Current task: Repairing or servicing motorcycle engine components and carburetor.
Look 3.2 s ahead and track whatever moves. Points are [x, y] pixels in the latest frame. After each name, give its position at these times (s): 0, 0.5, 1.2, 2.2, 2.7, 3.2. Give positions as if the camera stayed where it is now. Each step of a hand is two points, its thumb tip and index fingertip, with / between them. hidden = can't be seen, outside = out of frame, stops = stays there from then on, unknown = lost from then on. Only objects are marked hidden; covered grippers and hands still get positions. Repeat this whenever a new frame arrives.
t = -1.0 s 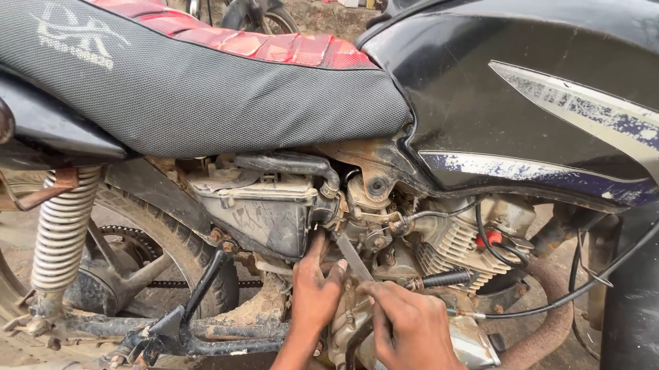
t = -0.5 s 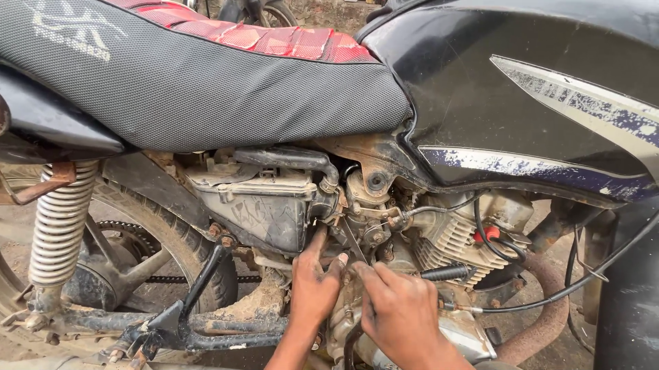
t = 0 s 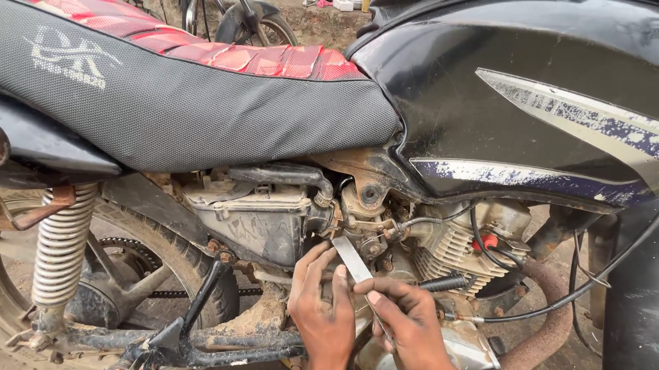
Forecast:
flat steel blade: [360, 273] [352, 290] [363, 282] [416, 256] [398, 271] outside
left hand: [339, 270]/[328, 248] [336, 262]/[338, 240] [345, 272]/[351, 245] [353, 274]/[353, 248] [359, 278]/[356, 241] outside
right hand: [372, 298]/[360, 293] [356, 299]/[341, 282] [367, 314]/[361, 290] [440, 266]/[426, 243] [413, 294]/[400, 273] outside/[355, 365]

